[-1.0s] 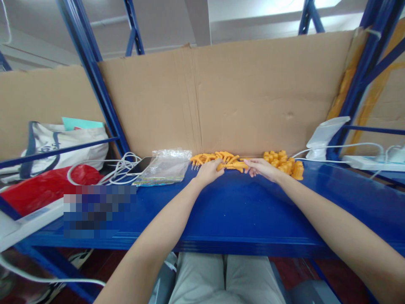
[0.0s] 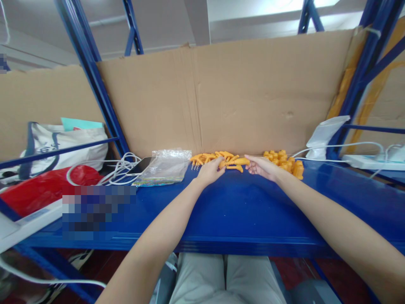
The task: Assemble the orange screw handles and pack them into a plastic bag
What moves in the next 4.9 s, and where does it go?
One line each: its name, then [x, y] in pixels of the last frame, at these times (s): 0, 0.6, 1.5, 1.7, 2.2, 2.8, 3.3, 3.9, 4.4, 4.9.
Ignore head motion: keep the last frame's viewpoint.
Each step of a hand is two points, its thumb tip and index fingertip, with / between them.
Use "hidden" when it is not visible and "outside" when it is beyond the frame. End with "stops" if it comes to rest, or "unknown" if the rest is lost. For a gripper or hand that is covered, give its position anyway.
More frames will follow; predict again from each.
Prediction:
orange corkscrew T-handle: [225, 164] [243, 156] [245, 158] stops
orange bell-shaped corkscrew sleeve: [242, 162] [254, 158] [250, 165] stops
orange corkscrew T-handle: hidden hidden [232, 166] [231, 169] [227, 157] [220, 159] [216, 161] [229, 176] stops
left hand: [223, 167]/[224, 160] [228, 175]/[230, 167] [226, 174]/[228, 172] [226, 174]/[226, 173] [222, 164]/[222, 163] [229, 162]/[224, 162] [223, 163]/[218, 156] [226, 177]/[227, 176] [226, 178]/[225, 178] [226, 179]/[225, 180]
right hand: [243, 155]/[245, 163] [249, 161]/[251, 156] [248, 168]/[248, 160] [248, 167]/[247, 160] [248, 168]/[247, 160] [249, 169]/[248, 161] [249, 169]/[248, 161] [250, 167]/[250, 163] [252, 167]/[251, 164] [269, 153]/[267, 153]

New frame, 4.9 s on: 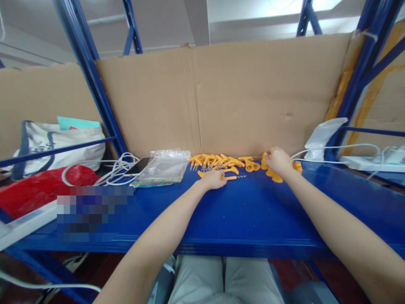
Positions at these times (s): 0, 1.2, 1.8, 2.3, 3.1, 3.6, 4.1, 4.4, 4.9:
orange corkscrew T-handle: [228, 178] [228, 178] [227, 175] [227, 174] [224, 169] stops
orange bell-shaped corkscrew sleeve: [266, 158] [256, 173] [254, 168] [252, 167] [243, 169] [241, 166] [242, 167] [240, 166] [238, 165]
left hand: [225, 180]/[224, 180] [225, 180]/[224, 180] [226, 176]/[224, 176] [225, 177]/[224, 176] [224, 170]/[224, 165] stops
right hand: [268, 154]/[266, 154] [253, 172]/[255, 170] [253, 171]/[251, 168] [255, 169]/[248, 166] [240, 171]/[234, 164] [242, 168]/[242, 163] [242, 159]/[242, 168] [242, 165]/[242, 164] [241, 164]/[241, 165]

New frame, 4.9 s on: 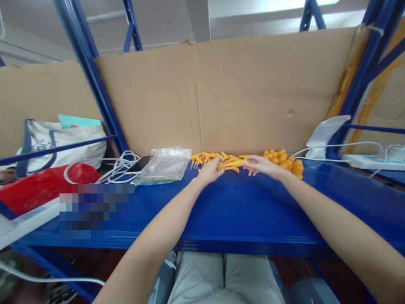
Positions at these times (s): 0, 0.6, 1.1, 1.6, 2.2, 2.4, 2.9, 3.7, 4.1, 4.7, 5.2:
orange corkscrew T-handle: [223, 165] [223, 165] [223, 165] [223, 165] [223, 165] [223, 165] [223, 165] [222, 165] [223, 164] [250, 147] [247, 156]
orange bell-shaped corkscrew sleeve: [239, 163] [239, 163] [240, 165] [239, 165] [239, 165] [239, 164] [239, 165] [239, 165] [241, 162] [263, 150] [254, 161]
left hand: [223, 168]/[223, 163] [225, 167]/[222, 162] [225, 167]/[222, 163] [226, 167]/[223, 163] [226, 167]/[222, 163] [226, 167]/[222, 163] [226, 167]/[222, 163] [225, 167]/[222, 162] [227, 167]/[224, 160] [227, 176]/[225, 169] [224, 174]/[223, 170]
right hand: [241, 163]/[241, 163] [241, 167]/[241, 162] [239, 160]/[245, 171] [241, 162]/[241, 165] [240, 163]/[244, 169] [241, 161]/[245, 171] [240, 160]/[244, 171] [239, 158]/[243, 170] [242, 157]/[242, 165] [255, 150]/[262, 147] [253, 164]/[254, 159]

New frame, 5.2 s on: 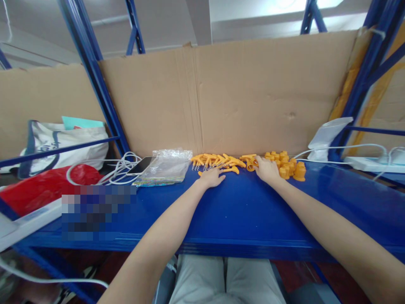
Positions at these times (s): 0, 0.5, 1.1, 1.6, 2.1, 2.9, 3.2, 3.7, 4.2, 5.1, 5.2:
orange corkscrew T-handle: [232, 170] [228, 171] [230, 169] [222, 179] [228, 175] [227, 174] [227, 174] [228, 173] [228, 175] [228, 171] [228, 170]
orange bell-shaped corkscrew sleeve: hidden hidden hidden hidden [275, 159] [255, 172] [250, 170] [249, 169] [249, 167] [244, 168] [244, 168]
left hand: [225, 176]/[224, 172] [217, 172]/[217, 172] [221, 165]/[221, 167] [223, 160]/[225, 163] [228, 177]/[228, 178] [226, 175]/[224, 174] [226, 176]/[224, 176] [227, 176]/[224, 176] [227, 177]/[224, 176] [226, 173]/[226, 172] [226, 172]/[226, 171]
right hand: [255, 165]/[255, 160] [252, 169]/[251, 164] [254, 170]/[249, 162] [254, 170]/[249, 162] [270, 150]/[272, 155] [253, 176]/[254, 174] [256, 171]/[248, 168] [252, 170]/[246, 167] [252, 169]/[245, 165] [247, 170]/[239, 167] [246, 170]/[238, 167]

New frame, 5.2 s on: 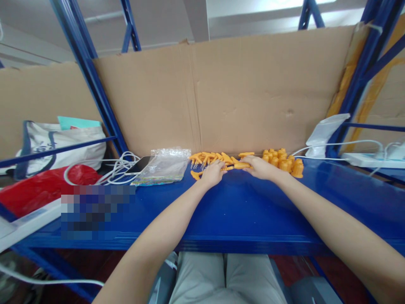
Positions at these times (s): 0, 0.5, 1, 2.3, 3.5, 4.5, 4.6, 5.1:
right hand: [244, 168]/[237, 165] [242, 169]/[237, 166] [242, 169]/[236, 164] [241, 157]/[245, 167] [238, 162]/[241, 167] [239, 158]/[241, 166] [238, 163]/[239, 164] [238, 159]/[242, 165]

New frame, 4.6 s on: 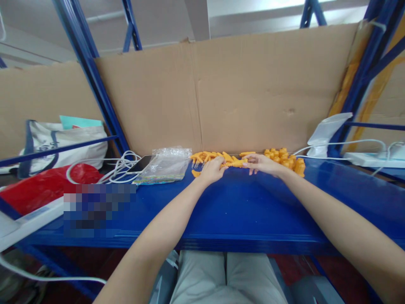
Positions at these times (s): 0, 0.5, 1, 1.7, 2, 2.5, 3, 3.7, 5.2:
right hand: [240, 163]/[240, 163] [239, 158]/[243, 165] [246, 157]/[244, 165] [243, 154]/[247, 165] [245, 155]/[245, 164] [246, 159]/[245, 169] [242, 156]/[246, 167] [245, 158]/[245, 169] [240, 155]/[241, 157]

